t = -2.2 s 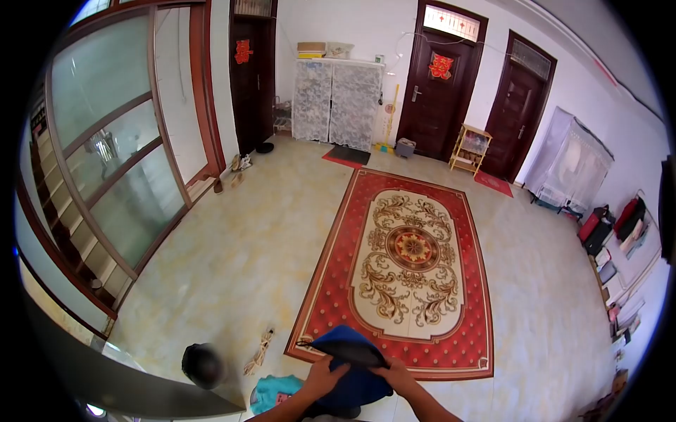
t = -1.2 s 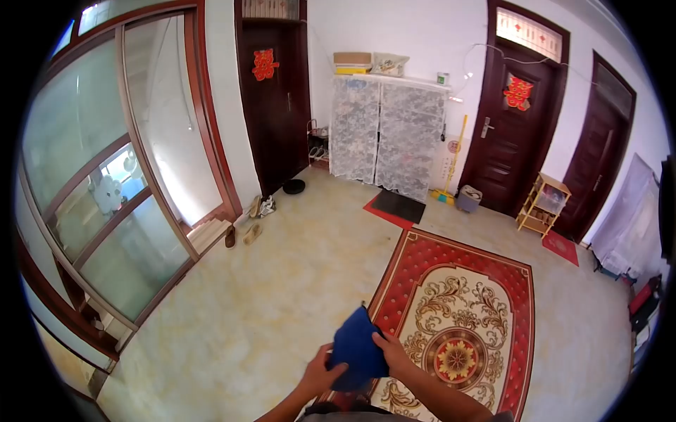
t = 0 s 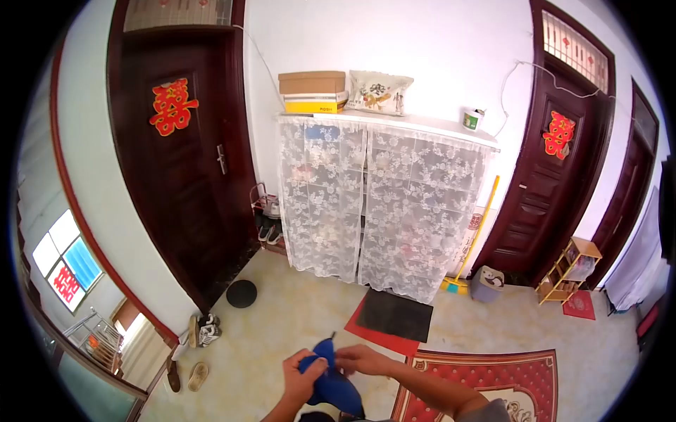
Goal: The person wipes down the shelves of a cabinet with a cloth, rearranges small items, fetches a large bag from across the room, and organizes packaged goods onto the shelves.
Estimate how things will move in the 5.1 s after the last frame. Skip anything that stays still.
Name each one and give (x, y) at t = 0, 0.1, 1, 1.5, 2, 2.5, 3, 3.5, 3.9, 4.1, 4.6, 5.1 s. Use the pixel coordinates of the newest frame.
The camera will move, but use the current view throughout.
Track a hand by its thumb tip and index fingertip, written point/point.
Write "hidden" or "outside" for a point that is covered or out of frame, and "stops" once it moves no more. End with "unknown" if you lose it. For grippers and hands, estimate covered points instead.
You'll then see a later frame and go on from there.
blue and gray cleaning cloth: (333, 382) (319, 357) (340, 185) (351, 172) (345, 181) (339, 388) (343, 360) outside hidden hidden hidden hidden
large beige herbal foot spa bag: (378, 93) (378, 93) (373, 91) (375, 86) (365, 51) (241, 360) (260, 387) hidden hidden hidden hidden hidden
left hand: (323, 360)/(322, 364) (303, 328)/(302, 334) (334, 172)/(335, 176) (343, 163)/(344, 166) (328, 168)/(330, 172) (302, 406)/(288, 412) (325, 392)/(332, 406) outside unknown
right hand: (335, 361)/(331, 364) (326, 324)/(323, 329) (391, 93)/(402, 96) (396, 78)/(399, 79) (397, 44)/(399, 42) (247, 284)/(235, 281) (230, 343)/(219, 345) unknown

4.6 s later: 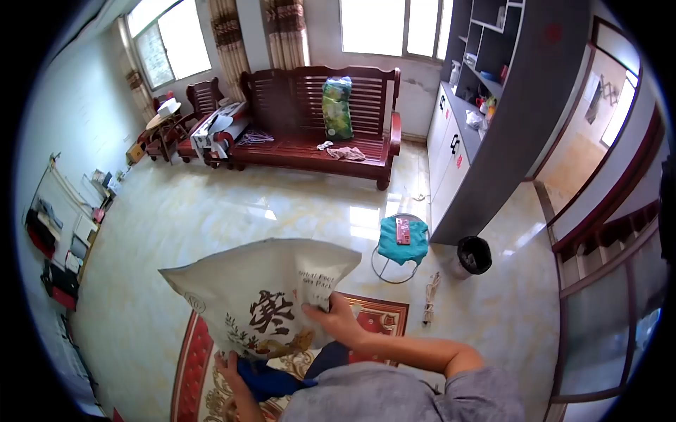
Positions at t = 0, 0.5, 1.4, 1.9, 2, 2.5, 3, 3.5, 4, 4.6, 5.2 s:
blue and gray cleaning cloth: (267, 380) (291, 202) (350, 110) (396, 98) (406, 91) (431, 64) (438, 37) (461, 42) (461, 44) (473, 37) (458, 32)
large beige herbal foot spa bag: (264, 298) (327, 151) (378, 92) (414, 74) (421, 68) (431, 39) (447, 16) (476, 25) (483, 31) (484, 30) (478, 30)
left hand: (232, 352)/(225, 346) (282, 175)/(278, 175) (348, 97)/(344, 95) (392, 86)/(389, 87) (403, 81)/(398, 81) (426, 59)/(415, 52) (440, 31)/(433, 25) (466, 30)/(466, 30) (470, 35)/(471, 32) (483, 37)/(488, 35) (468, 24)/(467, 26)
right hand: (306, 308)/(306, 296) (353, 154)/(355, 155) (391, 94)/(393, 100) (428, 69)/(429, 73) (432, 65)/(434, 68) (442, 42)/(443, 41) (457, 20)/(460, 21) (476, 28)/(481, 29) (460, 32)/(466, 30) (457, 39)/(459, 36) (467, 60)/(472, 54)

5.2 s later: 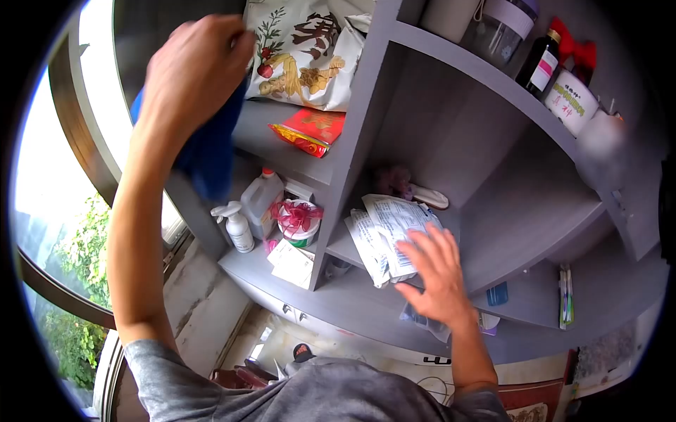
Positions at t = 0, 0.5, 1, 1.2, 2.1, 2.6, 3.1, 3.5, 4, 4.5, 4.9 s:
blue and gray cleaning cloth: (206, 142) (352, 328) (368, 339) (363, 341) (205, 307) (203, 185) (180, 199) (181, 237) (205, 306) (164, 309) (206, 226)
large beige herbal foot spa bag: (306, 47) (306, 47) (306, 47) (306, 47) (306, 47) (306, 47) (306, 47) (306, 47) (306, 47) (307, 32) outside
stack of white packets with blue print: (391, 237) (394, 234) (398, 243) (409, 254) (165, 168) (190, 68) (162, 71) (190, 119) (166, 177) (146, 176) (198, 100)
left hand: (252, 35)/(235, 47) (387, 253)/(357, 250) (396, 274)/(373, 252) (393, 303)/(374, 266) (145, 237)/(137, 206) (192, 101)/(157, 109) (160, 114)/(150, 101) (166, 129)/(191, 130) (139, 219)/(165, 211) (110, 225)/(134, 198) (165, 131)/(183, 134)
right hand: (402, 287)/(402, 246) (414, 248)/(426, 225) (440, 239)/(445, 223) (467, 236)/(455, 218) (195, 202)/(219, 63) (228, 63)/(235, 39) (194, 123)/(198, 59) (238, 116)/(231, 88) (242, 79)/(234, 49) (242, 71)/(229, 49) (260, 12)/outside

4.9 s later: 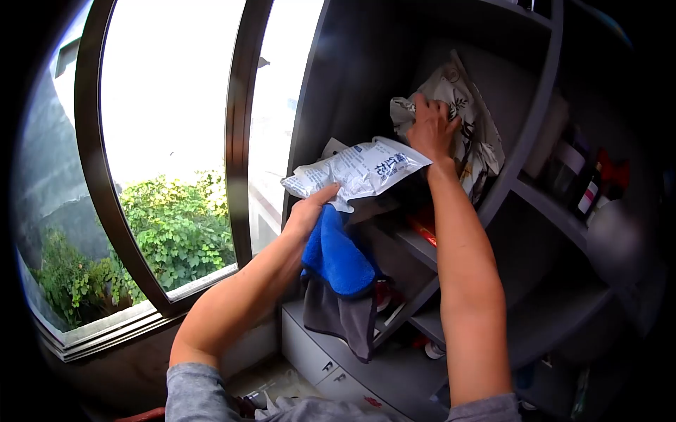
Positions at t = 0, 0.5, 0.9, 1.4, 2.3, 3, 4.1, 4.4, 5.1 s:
blue and gray cleaning cloth: (338, 269) (386, 232) (319, 266) (342, 212) (315, 186) (326, 169) (320, 170) (318, 175) (352, 270)
large beige herbal foot spa bag: (454, 127) (451, 126) (444, 140) (445, 136) (437, 140) (434, 139) (436, 136) (435, 136) (441, 149)
stack of white packets with blue print: (357, 172) (370, 165) (371, 185) (391, 185) (389, 188) (397, 177) (388, 182) stops
left hand: (334, 185)/(341, 193) (399, 163)/(396, 187) (349, 195)/(328, 172) (375, 174)/(379, 168) (374, 175)/(377, 168) (380, 166)/(382, 163) (374, 155)/(378, 152) (371, 165)/(390, 155) (347, 247)/(349, 220)
right hand: (417, 124)/(418, 104) (418, 127)/(414, 112) (403, 159)/(391, 134) (409, 144)/(404, 122) (401, 152)/(395, 128) (396, 203)/(398, 200) (431, 169)/(454, 157) (456, 155)/(496, 159) (347, 284)/(381, 250)

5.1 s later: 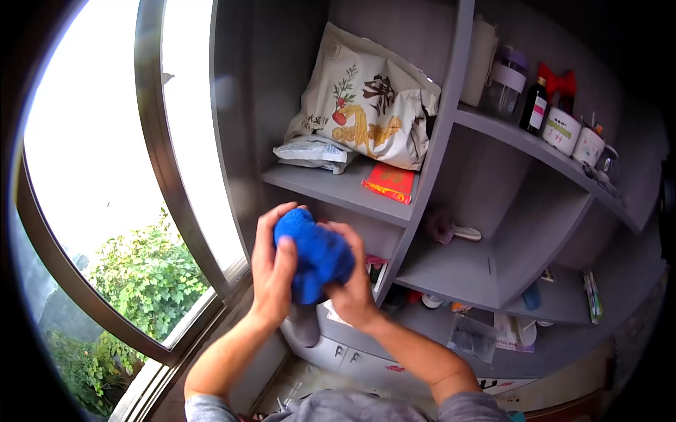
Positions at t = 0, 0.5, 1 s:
blue and gray cleaning cloth: (313, 256) (292, 183) (401, 286)
left hand: (296, 237)/(291, 207) (284, 175)/(266, 147) (390, 306)/(405, 275)
right hand: (315, 271)/(336, 225) (364, 316)/(365, 275) (412, 323)/(408, 318)

